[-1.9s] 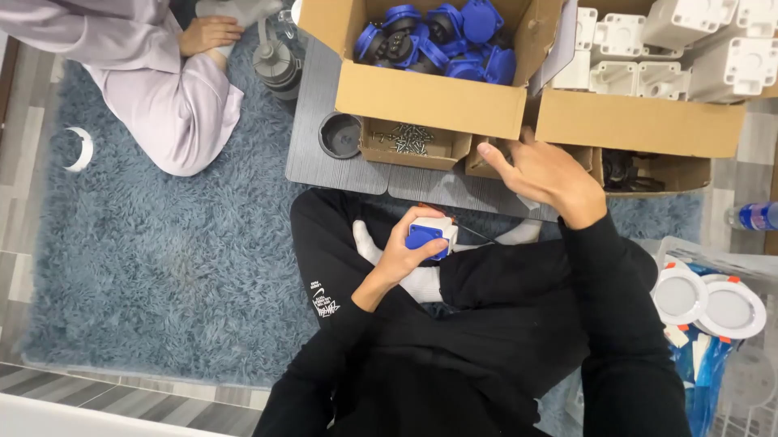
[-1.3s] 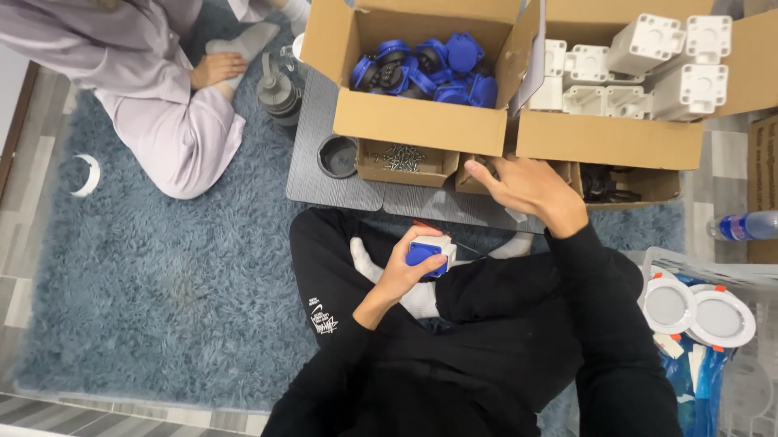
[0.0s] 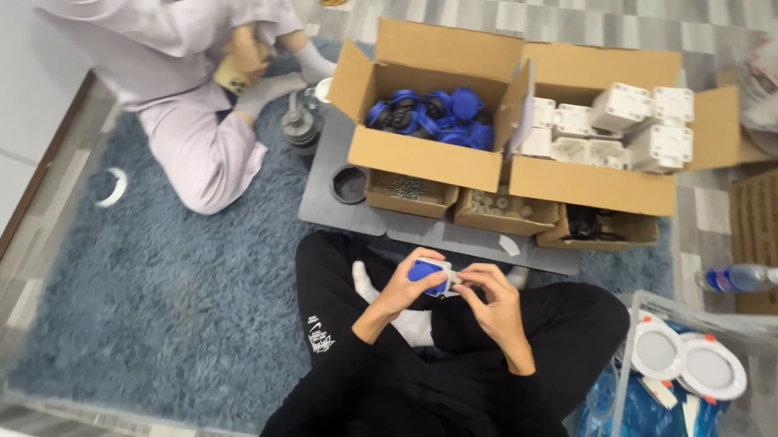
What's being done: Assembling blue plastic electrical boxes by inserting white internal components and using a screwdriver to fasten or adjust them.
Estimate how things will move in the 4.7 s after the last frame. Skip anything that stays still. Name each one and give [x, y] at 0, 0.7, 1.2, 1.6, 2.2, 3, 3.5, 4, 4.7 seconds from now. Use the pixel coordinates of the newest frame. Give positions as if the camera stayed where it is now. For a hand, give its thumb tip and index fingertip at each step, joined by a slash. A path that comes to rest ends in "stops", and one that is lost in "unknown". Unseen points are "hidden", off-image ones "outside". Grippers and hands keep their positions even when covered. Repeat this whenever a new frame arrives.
white electrical box with blue cap: [432, 277] [424, 281] [440, 289] [451, 306] [440, 265] [447, 242] [449, 233] stops
orange-handled screwdriver: [422, 256] [422, 256] [422, 256] [422, 256] [422, 256] [448, 308] [558, 307] [457, 215] [477, 205]
left hand: [447, 276]/[442, 257] [451, 287]/[446, 263] [470, 305]/[454, 262] [475, 324]/[471, 284] [479, 278]/[467, 236] [482, 268]/[466, 229] [402, 295]/[393, 280] [399, 281]/[384, 271] [394, 280]/[385, 270]
right hand: [456, 285]/[457, 273] [459, 293]/[460, 282] [477, 277]/[467, 284] [484, 284]/[468, 283] [453, 279]/[453, 267] [465, 313]/[462, 298] [652, 377]/[668, 355] [505, 249]/[543, 253] [520, 222]/[546, 227]

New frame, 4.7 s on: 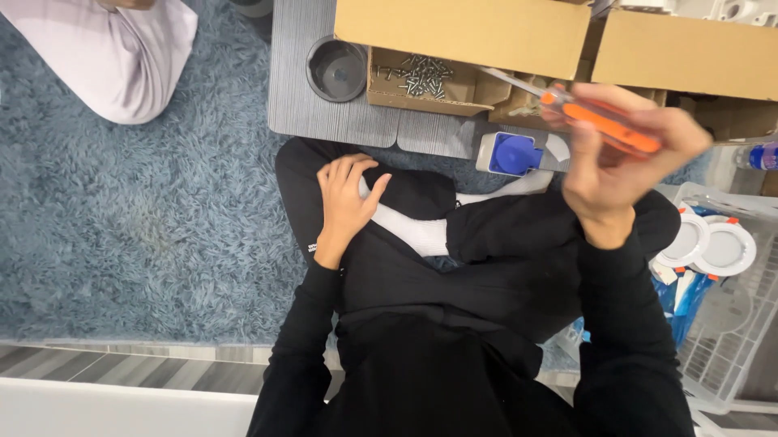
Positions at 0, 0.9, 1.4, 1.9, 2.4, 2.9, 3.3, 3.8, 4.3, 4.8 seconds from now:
orange-handled screwdriver: [577, 110] [691, 194] [696, 197] [626, 168] [588, 171] [569, 219] [588, 285] [641, 332] [656, 358] [635, 325]
small metal screw: hidden [445, 124] [453, 130] [442, 134] [448, 159] [470, 197] [493, 224] [526, 245] [528, 250] [509, 235]
gray low folding table: [438, 134] [438, 134] [438, 134] [438, 134] [438, 134] [438, 134] [438, 134] [438, 134] [438, 134] [449, 99]
left hand: [387, 178]/[375, 166] [446, 136]/[453, 116] [448, 138]/[455, 124] [434, 142]/[440, 131] [446, 166]/[451, 156] [469, 203]/[474, 193] [487, 228]/[496, 219] [518, 244]/[528, 238] [522, 254]/[530, 246] [436, 114]/[436, 101]
right hand: [588, 111]/[640, 124] [693, 149]/[751, 142] [682, 147]/[765, 129] [650, 139]/[717, 98] [625, 157]/[686, 107] [628, 201]/[715, 124] [635, 273]/[670, 222] [644, 344]/[769, 379] [674, 340]/[711, 330] [722, 317]/[702, 286]

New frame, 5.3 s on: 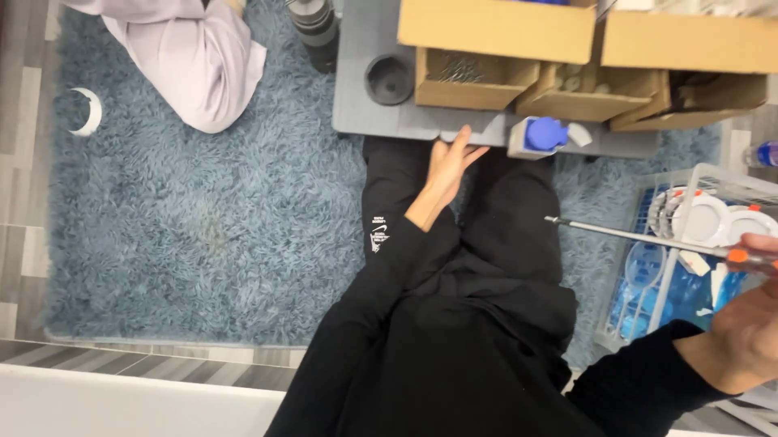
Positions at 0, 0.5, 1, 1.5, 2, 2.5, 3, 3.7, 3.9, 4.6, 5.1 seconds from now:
white electrical box with blue cap: [539, 137] [539, 137] [539, 137] [539, 137] [572, 152] [566, 154] [559, 151] [560, 154] stops
orange-handled screwdriver: [717, 252] outside outside outside [744, 80] [692, 82] [674, 83] [675, 80] [675, 81] [659, 93] [677, 94]
small metal screw: [552, 220] [593, 181] [602, 168] [587, 154] [621, 119] [620, 120] [596, 129] [601, 131] [602, 132] [604, 135] [615, 130]
gray low folding table: [480, 126] [480, 157] [485, 150] stops
left hand: [466, 131]/[476, 130] [455, 165]/[462, 163] [540, 200]/[548, 172] [567, 168]/[578, 157] [574, 181]/[569, 145] [563, 180]/[562, 149] [558, 175]/[557, 144] [559, 176]/[558, 147] [557, 180]/[556, 148] [559, 186]/[557, 155] [559, 186]/[557, 154]
right hand: outside/[766, 242] outside outside outside [751, 74]/outside [678, 100]/[771, 24] [616, 80]/outside [645, 92]/[696, 20] [615, 84]/[694, 20] [619, 98]/[665, 42] [691, 107]/[668, 32]

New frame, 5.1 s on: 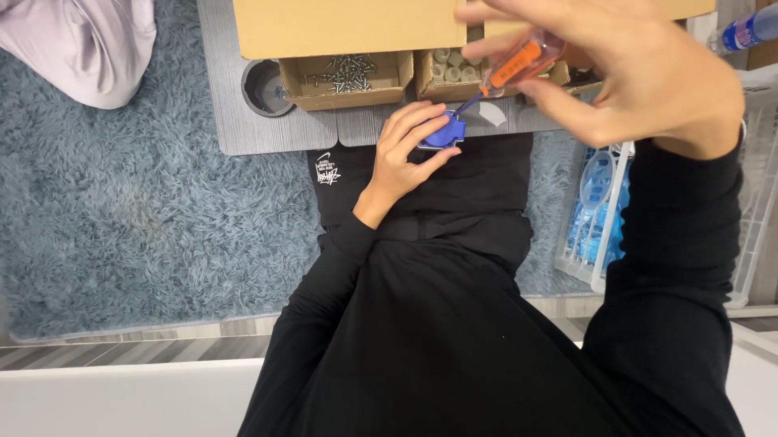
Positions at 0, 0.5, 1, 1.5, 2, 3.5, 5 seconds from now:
orange-handled screwdriver: [513, 69] [513, 66] [511, 73] [513, 71] [503, 74] [503, 87] [459, 71]
right hand: [538, 79]/outside [458, 57]/[499, 4] [521, 93]/[490, 6] [436, 89]/[485, 19] [482, 89]/[480, 14] [501, 100]/[491, 45] [452, 78]/[489, 54]

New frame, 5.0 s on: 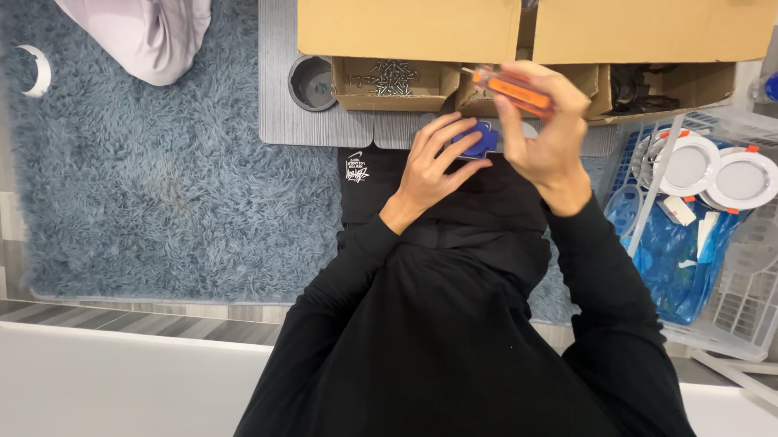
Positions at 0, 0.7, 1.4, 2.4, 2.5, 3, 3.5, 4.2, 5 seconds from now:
orange-handled screwdriver: [506, 89] [606, 129] [607, 135] [590, 127] [583, 128] [568, 133] [549, 145] [556, 132] [542, 139]
small metal screw: hidden [429, 95] [437, 111] [486, 154] stops
left hand: [488, 161]/[479, 133] [432, 113]/[426, 79] [433, 117]/[438, 103] [477, 162]/[478, 131] stops
right hand: [497, 95]/[540, 76] [646, 140]/[717, 128] [639, 147]/[721, 128] [585, 128]/[678, 91] [577, 130]/[660, 87] [536, 130]/[612, 83] [509, 145]/[551, 91] [509, 125]/[569, 80] [512, 149]/[535, 90]

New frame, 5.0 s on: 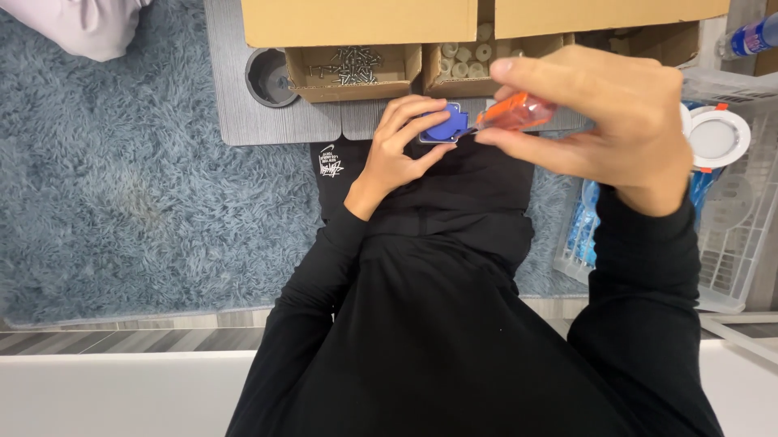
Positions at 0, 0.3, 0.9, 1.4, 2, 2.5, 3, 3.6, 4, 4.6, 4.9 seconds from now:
orange-handled screwdriver: [511, 114] [518, 111] [511, 117] [507, 118] [514, 118] [520, 121] [517, 120] [508, 110] [505, 124] [510, 122] [570, 109]
right hand: [482, 127]/[498, 62] [464, 89]/[506, 50] [490, 128]/[495, 67] [497, 129]/[480, 61] [463, 111]/[496, 64] [533, 141]/[500, 66] [445, 133]/[507, 65] [495, 122]/[502, 51] [457, 134]/[495, 67] [494, 133]/[514, 82] [587, 117]/[687, 73]

